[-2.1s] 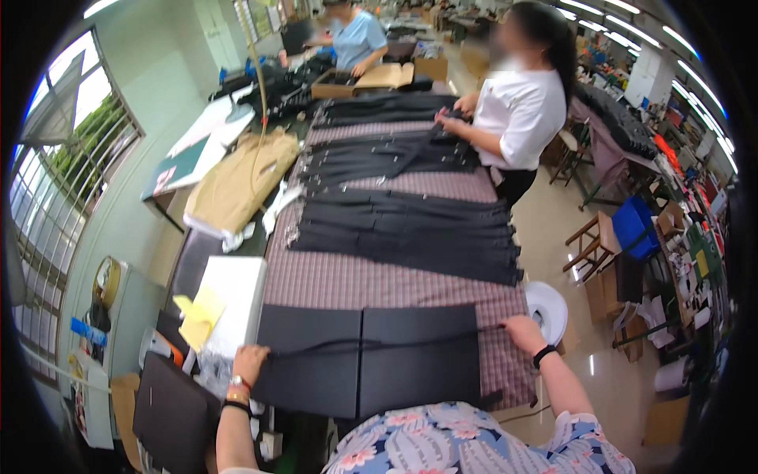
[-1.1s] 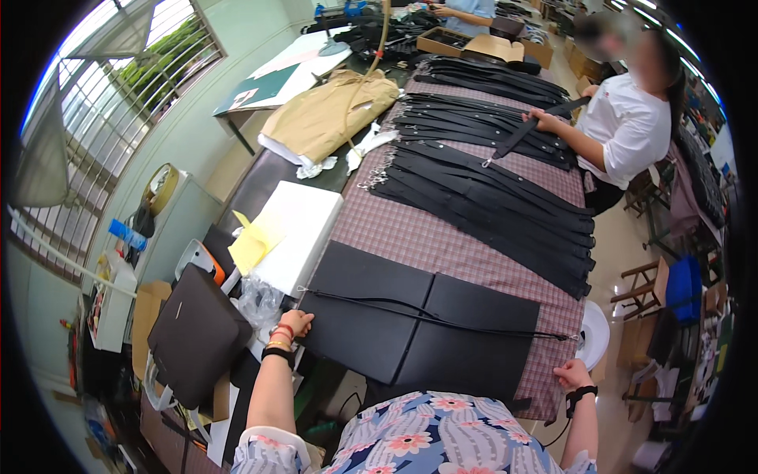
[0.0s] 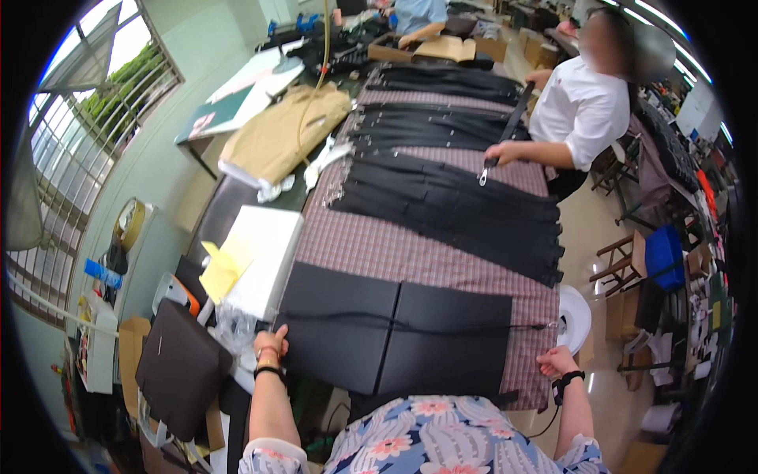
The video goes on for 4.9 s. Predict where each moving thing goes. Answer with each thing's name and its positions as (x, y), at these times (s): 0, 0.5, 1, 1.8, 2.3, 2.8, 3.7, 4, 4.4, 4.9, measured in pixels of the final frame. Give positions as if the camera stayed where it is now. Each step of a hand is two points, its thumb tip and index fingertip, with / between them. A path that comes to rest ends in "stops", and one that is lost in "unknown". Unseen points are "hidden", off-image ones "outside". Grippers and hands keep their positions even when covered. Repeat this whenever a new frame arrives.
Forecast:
left hand: (286, 329)/(283, 347) (284, 328)/(284, 346) (283, 327)/(284, 345) (290, 326)/(275, 337) (283, 325)/(283, 340) (344, 335)/(338, 316) (369, 327)/(373, 324) (368, 332)/(372, 326) (322, 325)/(330, 319) (291, 326)/(299, 321)
right hand: (538, 359)/(544, 364) (533, 358)/(538, 362) (532, 358)/(537, 362) (526, 357)/(532, 361) (532, 359)/(536, 363) (482, 333)/(488, 326) (426, 337)/(430, 334) (428, 337)/(429, 333) (433, 335)/(430, 330) (522, 332)/(516, 326)

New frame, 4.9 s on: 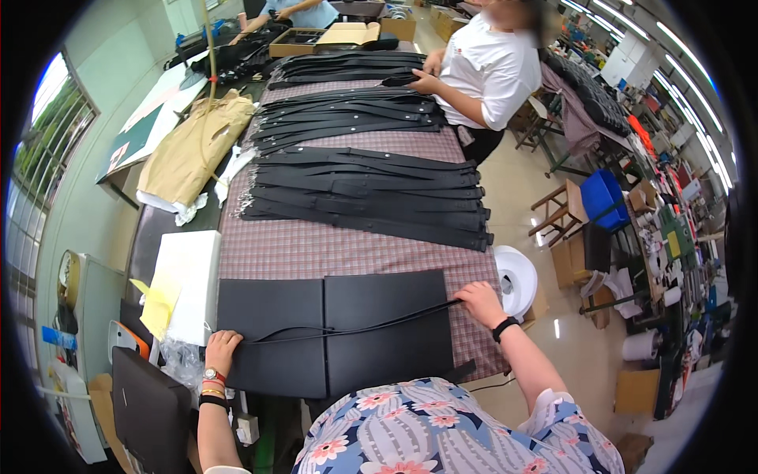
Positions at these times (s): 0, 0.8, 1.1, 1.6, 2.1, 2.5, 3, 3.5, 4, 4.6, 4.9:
left hand: (234, 345)/(240, 338) (346, 334)/(345, 319) (337, 330)/(336, 324) (319, 341)/(311, 318) (251, 354)/(248, 355) (250, 353)/(247, 354) (252, 353)/(249, 354) (309, 342)/(316, 341) (338, 339)/(343, 341) stops
right hand: (464, 302)/(456, 298) (430, 315)/(428, 307) (450, 312)/(449, 306) (453, 323)/(453, 306) (411, 372)/(396, 363) outside outside (368, 323)/(367, 318) (353, 341)/(350, 330) (351, 331)/(349, 329) (354, 324)/(350, 320)

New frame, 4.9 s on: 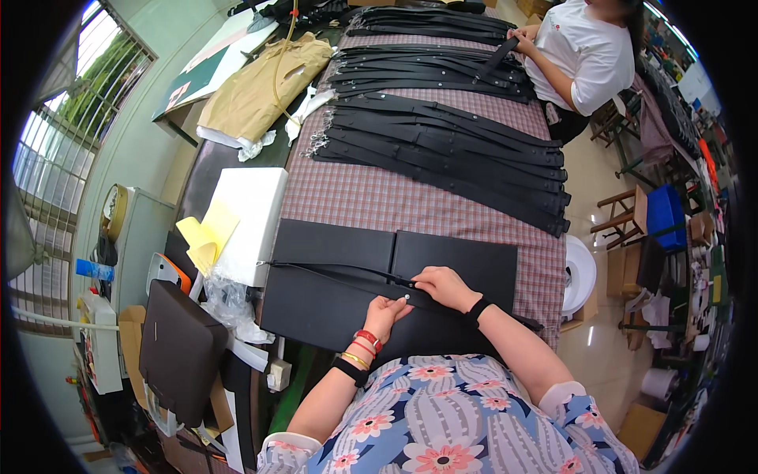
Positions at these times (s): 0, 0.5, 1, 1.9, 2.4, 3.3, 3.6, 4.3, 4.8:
left hand: (402, 297)/(403, 302) (402, 297)/(403, 299) (361, 291)/(354, 263) (282, 286)/(288, 279) (278, 284)/(282, 278) (399, 304)/(408, 283) (403, 305)/(413, 284) (410, 288)/(407, 275) (409, 299)/(405, 286)
right hand: (417, 286)/(413, 281) (417, 302)/(412, 295) (431, 287)/(420, 282) (531, 290)/(525, 283) (539, 288)/(535, 281) (437, 299)/(427, 286) (438, 302)/(424, 286) (420, 289)/(421, 279) (422, 300)/(425, 295)

